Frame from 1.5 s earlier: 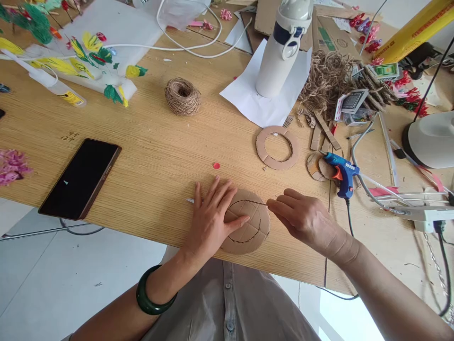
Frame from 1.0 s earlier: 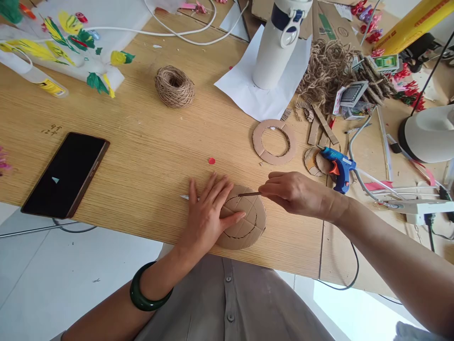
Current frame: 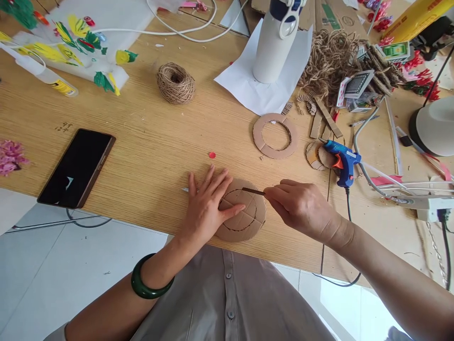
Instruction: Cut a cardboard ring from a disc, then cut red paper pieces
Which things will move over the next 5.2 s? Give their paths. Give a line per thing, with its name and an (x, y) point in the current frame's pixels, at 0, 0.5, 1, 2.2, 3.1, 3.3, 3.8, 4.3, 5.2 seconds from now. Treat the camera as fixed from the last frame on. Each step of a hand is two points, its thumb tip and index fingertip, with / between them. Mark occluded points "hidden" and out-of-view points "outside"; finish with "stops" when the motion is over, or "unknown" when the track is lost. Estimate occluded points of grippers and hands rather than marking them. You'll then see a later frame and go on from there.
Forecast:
right hand: (273, 194)/(272, 203) (276, 197)/(275, 207) (269, 193)/(270, 207) (275, 193)/(276, 202) (273, 201)/(270, 206) (275, 202)/(273, 210) (279, 208)/(272, 223) (269, 193)/(272, 205) (277, 193)/(276, 205)

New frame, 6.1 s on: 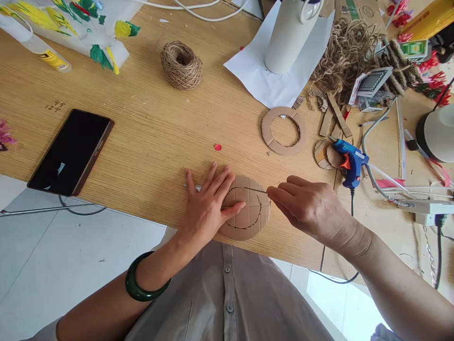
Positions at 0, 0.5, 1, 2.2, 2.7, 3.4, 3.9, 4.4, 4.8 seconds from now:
right hand: (284, 192)/(280, 204) (277, 189)/(280, 200) (270, 185)/(273, 198) (278, 192)/(276, 204) (267, 188)/(273, 198) (279, 187)/(284, 197) (279, 191)/(281, 201) (276, 187)/(278, 200) (265, 183)/(273, 192)

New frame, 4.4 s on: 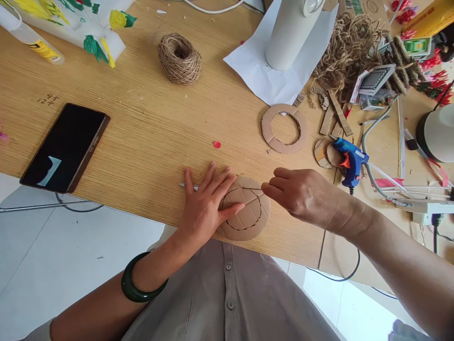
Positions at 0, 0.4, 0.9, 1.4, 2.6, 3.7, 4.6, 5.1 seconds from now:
knife blade with white wrapped grip: (256, 189) (254, 184) (262, 179) (263, 193) (254, 189) (261, 193) (259, 194) (254, 193)
right hand: (276, 186)/(277, 198) (264, 182)/(272, 191) (274, 180)/(282, 191) (280, 198)/(278, 207) (269, 192)/(272, 203) (281, 195)/(279, 205) (278, 197)/(276, 207) (273, 194)/(274, 207)

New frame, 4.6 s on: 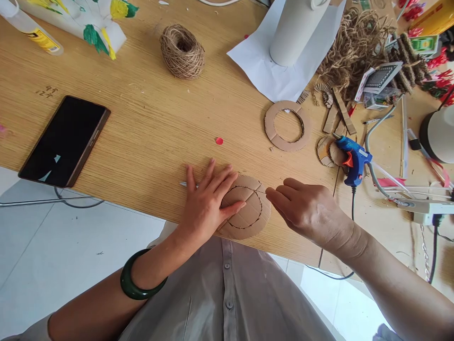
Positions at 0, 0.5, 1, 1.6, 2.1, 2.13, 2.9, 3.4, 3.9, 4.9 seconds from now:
cardboard disc cut into a ring: (244, 207) (243, 206) (242, 207) (198, 160) (276, 159) (275, 158) (285, 140) (277, 148) (277, 143) (271, 141)
knife blade with white wrapped grip: (262, 191) (257, 190) (293, 174) (301, 153) hidden hidden hidden hidden hidden (303, 163)
left hand: (245, 200)/(240, 174) (246, 201)/(241, 174) (242, 197)/(239, 177) (177, 144)/(174, 137) (271, 174)/(291, 179) (269, 174)/(290, 179) (274, 123)/(271, 126) (269, 125)/(269, 129) (267, 129)/(268, 123) (269, 136)/(266, 132)
right hand: (281, 195)/(278, 205) (276, 191)/(277, 205) (301, 184)/(293, 183) (310, 163)/(304, 161) (306, 146)/(285, 142) (302, 148)/(287, 139) (312, 151)/(301, 147) (302, 153)/(292, 151) (307, 151)/(300, 146) (295, 157)/(286, 150)

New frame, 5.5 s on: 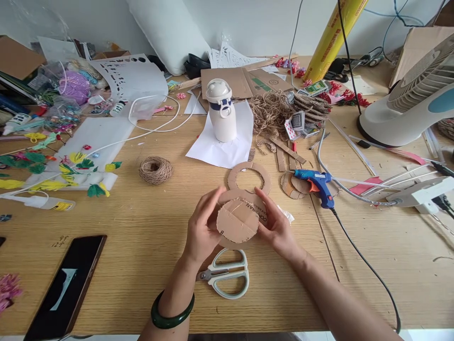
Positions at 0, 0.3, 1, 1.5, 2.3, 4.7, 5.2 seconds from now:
cardboard disc cut into a ring: (238, 217) (239, 233) (240, 240) (243, 246) (235, 251) stops
small inner cardboard circle: (237, 220) (237, 214) (221, 202) (208, 199) (245, 230) hidden hidden
left hand: (233, 219)/(222, 186) (234, 216)/(226, 190) (221, 203)/(222, 206) (213, 200)/(212, 201) (246, 241)/(245, 233) unknown
right hand: (252, 219)/(256, 188) (254, 217)/(256, 189) (255, 210)/(243, 211) (253, 212)/(248, 223) (250, 229)/(252, 230) (311, 116)/(317, 110) unknown

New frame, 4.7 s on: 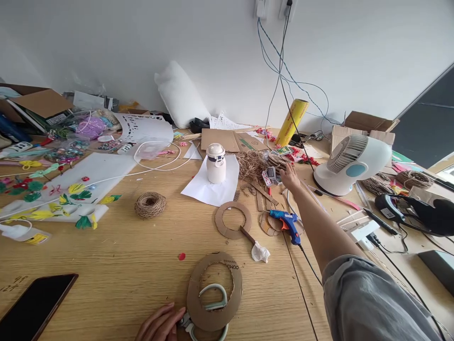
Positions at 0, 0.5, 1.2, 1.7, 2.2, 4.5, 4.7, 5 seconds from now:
cardboard disc cut into a ring: (214, 290) (214, 290) (214, 290) (213, 286) (199, 272) (164, 285) (165, 286) (162, 288)
knife blade with white wrapped grip: (253, 243) (253, 243) (253, 243) (253, 243) (252, 242) (302, 205) stops

